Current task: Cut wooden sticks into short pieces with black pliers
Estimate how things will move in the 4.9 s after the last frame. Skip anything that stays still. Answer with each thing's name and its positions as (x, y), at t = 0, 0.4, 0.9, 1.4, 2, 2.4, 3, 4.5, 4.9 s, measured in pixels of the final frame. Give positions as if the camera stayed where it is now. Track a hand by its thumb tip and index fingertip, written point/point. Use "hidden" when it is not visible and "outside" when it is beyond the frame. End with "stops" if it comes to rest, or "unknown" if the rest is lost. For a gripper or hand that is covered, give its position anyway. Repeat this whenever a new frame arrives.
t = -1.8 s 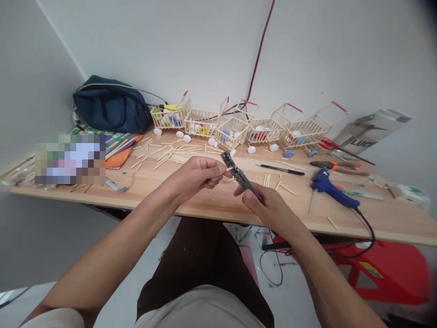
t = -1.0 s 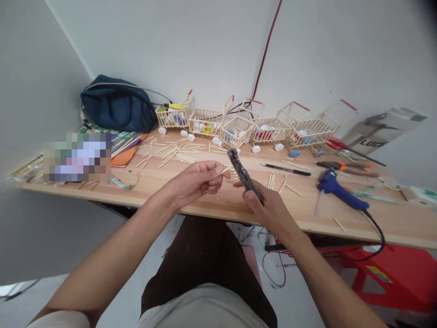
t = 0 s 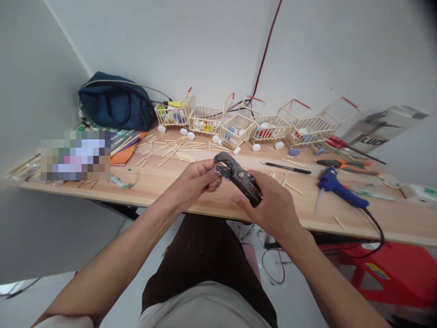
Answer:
black pliers: (239, 177) (239, 178) (255, 172) (253, 159) (251, 157) (252, 158) (253, 157) (236, 157) (244, 158)
short wooden stick: (220, 170) (217, 172) (219, 172) (230, 167) (223, 167) (226, 167) (226, 167) (218, 175) (225, 174)
left hand: (228, 171)/(222, 178) (227, 173)/(222, 179) (222, 170)/(223, 174) (232, 165)/(228, 166) (211, 154)/(213, 154) (147, 137)/(150, 136) (148, 143)/(151, 142) (201, 172)/(199, 174) (152, 152)/(156, 150)
right hand: (233, 195)/(243, 176) (233, 198)/(243, 178) (252, 177)/(242, 184) (243, 160)/(235, 169) (230, 164)/(230, 169) (231, 163)/(233, 166) (232, 163)/(233, 166) (221, 166)/(222, 171) (228, 165)/(229, 168)

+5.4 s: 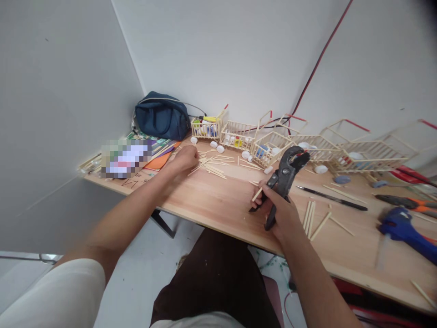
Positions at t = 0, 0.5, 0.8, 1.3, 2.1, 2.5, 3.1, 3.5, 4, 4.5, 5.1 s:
black pliers: (281, 181) (281, 180) (268, 177) (264, 175) (268, 176) (241, 185) (251, 179) (269, 181) (267, 180) (259, 182) (255, 184)
short wooden stick: (257, 194) (255, 194) (243, 194) (244, 197) (248, 199) (240, 198) (242, 197) (248, 199) (247, 199) (244, 202) (237, 191)
short wooden stick: hidden (207, 159) (234, 188) (242, 198) (245, 195) (239, 198) (240, 197) (245, 200) (245, 200) (243, 203) (239, 191)
left hand: (194, 161)/(197, 162) (205, 165)/(207, 164) (238, 191)/(234, 194) (250, 198)/(245, 201) (252, 200)/(248, 201) (239, 199)/(239, 202) (243, 202)/(243, 204) (247, 216)/(249, 212) (245, 211)/(245, 215) (255, 212)/(248, 213) (246, 197)/(246, 199)
right hand: (262, 185)/(261, 189) (260, 185)/(259, 189) (250, 186)/(249, 191) (249, 187)/(251, 192) (251, 190)/(248, 188) (245, 197)/(243, 196) (244, 196)/(245, 195) (249, 192)/(253, 199) (248, 193)/(251, 198) (244, 198)/(246, 199) (243, 208)/(247, 197)

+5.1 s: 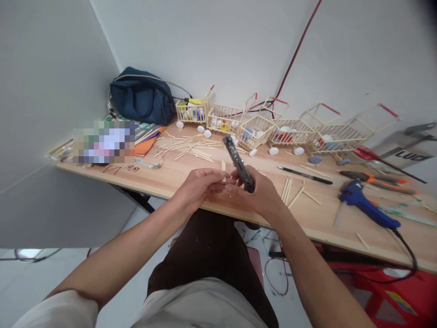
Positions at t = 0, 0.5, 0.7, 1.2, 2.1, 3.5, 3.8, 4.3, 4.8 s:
black pliers: (239, 164) (239, 165) (250, 164) (259, 195) (258, 198) (249, 200) (245, 200) (248, 199) (244, 198)
short wooden stick: (223, 170) (228, 171) (229, 171) (237, 187) (237, 192) (231, 193) (226, 194) (229, 194) (224, 193)
short wooden stick: (225, 170) (230, 171) (232, 171) (239, 187) (239, 192) (233, 194) (228, 195) (231, 194) (226, 194)
left hand: (230, 175)/(230, 178) (237, 175)/(236, 180) (237, 176)/(236, 182) (241, 193)/(239, 200) (242, 198)/(244, 199) (234, 201)/(235, 203) (229, 201)/(231, 205) (231, 201)/(237, 199) (226, 201)/(233, 201)
right hand: (228, 186)/(232, 176) (229, 186)/(235, 178) (237, 181)/(241, 180) (267, 194)/(254, 214) (266, 203)/(253, 218) (246, 213)/(261, 224) (242, 215)/(255, 218) (246, 213)/(261, 225) (240, 212)/(258, 222)

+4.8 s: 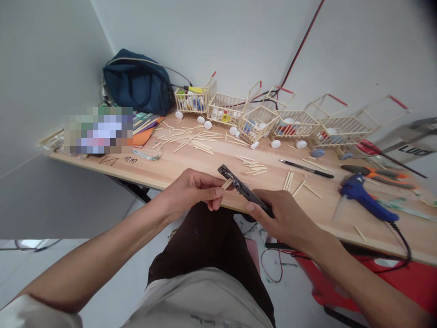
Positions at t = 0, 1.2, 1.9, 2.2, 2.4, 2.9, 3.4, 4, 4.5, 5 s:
black pliers: (245, 190) (208, 173) (207, 165) (205, 171) (206, 169) (206, 171) (289, 160) (290, 175) stops
short wooden stick: (225, 185) (187, 173) (178, 164) (183, 163) (185, 165) (186, 169) (229, 154) (248, 160) (252, 155) (242, 144)
short wooden stick: (227, 186) (189, 173) (181, 166) (185, 165) (188, 166) (189, 170) (230, 156) hidden hidden hidden
left hand: (228, 193)/(234, 194) (189, 179)/(196, 179) (177, 171)/(187, 169) (182, 170)/(192, 169) (185, 171)/(196, 170) (186, 176)/(194, 177) (228, 157)/(227, 160) (244, 157)/(244, 159) (248, 155)/(246, 159) (240, 146)/(239, 150)
right hand: (241, 205)/(259, 215) (208, 187)/(222, 188) (206, 166)/(213, 189) (203, 172)/(212, 194) (206, 175)/(217, 195) (206, 180)/(228, 193) (309, 158)/(265, 175) (310, 173)/(270, 184) (312, 172)/(270, 184) (293, 173)/(269, 182)

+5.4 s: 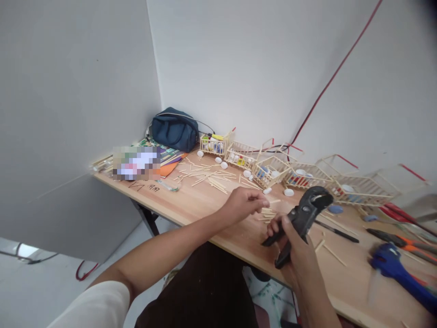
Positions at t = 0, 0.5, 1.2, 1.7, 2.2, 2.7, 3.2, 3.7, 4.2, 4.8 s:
black pliers: (301, 220) (290, 214) (275, 207) (276, 206) (271, 199) (267, 202) (266, 203) (262, 202) (257, 201) (254, 200)
short wooden stick: (273, 202) (266, 206) (256, 212) (255, 213) (247, 210) (249, 216) (250, 218) (238, 215) (234, 214) (241, 225)
short wooden stick: hidden hidden hidden hidden (245, 204) (249, 214) (249, 217) (238, 216) (234, 214) (243, 226)
left hand: (269, 203)/(266, 207) (231, 187)/(232, 192) (191, 167)/(194, 168) (196, 167)/(200, 168) (247, 211)/(242, 214) (255, 218)/(248, 225) (256, 225)/(250, 225) (234, 219)/(234, 221) (231, 218)/(231, 222) (242, 237)/(242, 233)

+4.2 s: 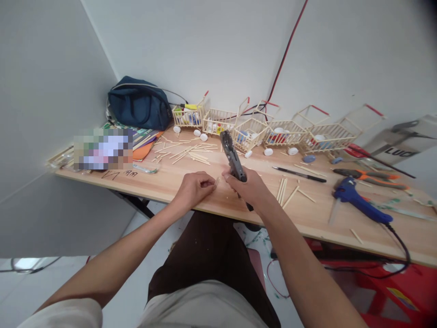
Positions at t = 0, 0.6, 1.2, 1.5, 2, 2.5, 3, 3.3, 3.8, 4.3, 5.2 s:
black pliers: (235, 164) (232, 164) (235, 164) (235, 165) (229, 168) (242, 191) (239, 193) (237, 193) (232, 194) (234, 193) (232, 196)
short wooden stick: (216, 181) (221, 190) (222, 188) (222, 187) (219, 194) (217, 188) (220, 190) (219, 191) (216, 191) (216, 191) (214, 193)
short wooden stick: (216, 182) (223, 189) (224, 188) (224, 187) (221, 195) (219, 188) (222, 190) (221, 191) (218, 191) stops
left hand: (214, 186)/(215, 189) (223, 199)/(224, 196) (227, 200)/(225, 202) (227, 199)/(228, 197) (229, 193)/(226, 199) (223, 195)/(222, 205) (225, 199)/(226, 206) (225, 200)/(225, 207) (222, 199)/(221, 206) (220, 199)/(225, 201) (217, 201)/(225, 203)
right hand: (226, 175)/(226, 177) (222, 179)/(228, 185) (223, 177)/(230, 188) (223, 179)/(229, 187) (220, 182)/(226, 188) (242, 202)/(237, 208) (239, 204)/(240, 214) (236, 206)/(241, 215) (234, 206)/(242, 217) (234, 205)/(243, 217) (232, 208)/(240, 219)

